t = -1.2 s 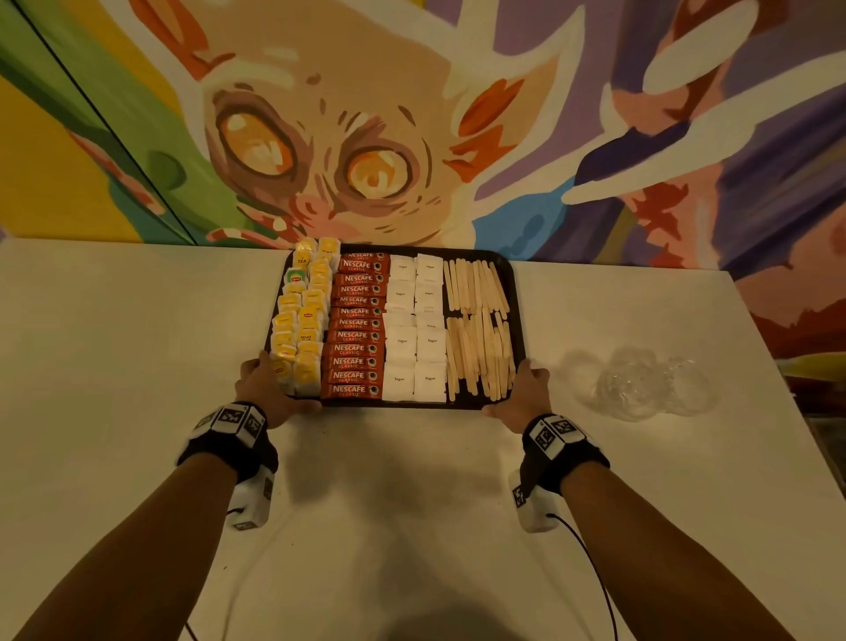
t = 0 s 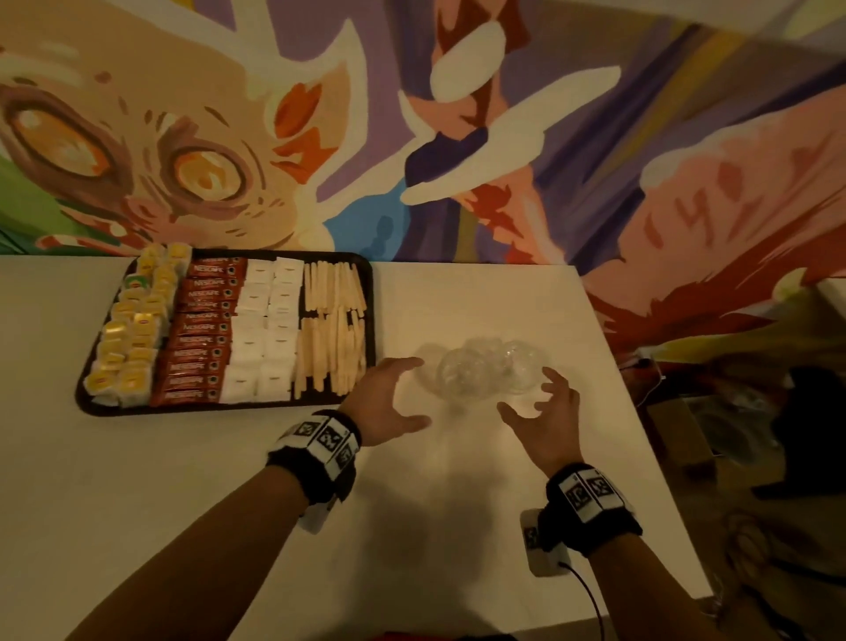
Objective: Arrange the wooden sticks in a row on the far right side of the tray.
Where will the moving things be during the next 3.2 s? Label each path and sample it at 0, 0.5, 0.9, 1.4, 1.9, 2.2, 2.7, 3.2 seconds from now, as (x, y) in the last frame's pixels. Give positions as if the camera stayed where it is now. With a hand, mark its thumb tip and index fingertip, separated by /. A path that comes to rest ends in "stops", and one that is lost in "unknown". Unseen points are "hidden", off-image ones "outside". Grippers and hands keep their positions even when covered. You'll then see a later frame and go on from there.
clear glass cup: (464, 374) (474, 372) (462, 367) (410, 318) (406, 300) stops
clear glass cup: (514, 367) (513, 364) (503, 355) (443, 294) (413, 268) (408, 262) (403, 259) (401, 258)
left hand: (436, 418)/(425, 358) (476, 410)/(466, 340) (478, 396)/(455, 345) (438, 333)/(384, 304) (435, 311)/(379, 290) (426, 321)/(378, 287) (424, 309)/(379, 285) (429, 308)/(378, 288)
right hand: (498, 406)/(542, 369) (491, 394)/(525, 344) (488, 385)/(501, 336) (445, 325)/(435, 276) (419, 299)/(401, 253) (413, 292)/(406, 246) (408, 285)/(404, 241) (410, 280)/(405, 241)

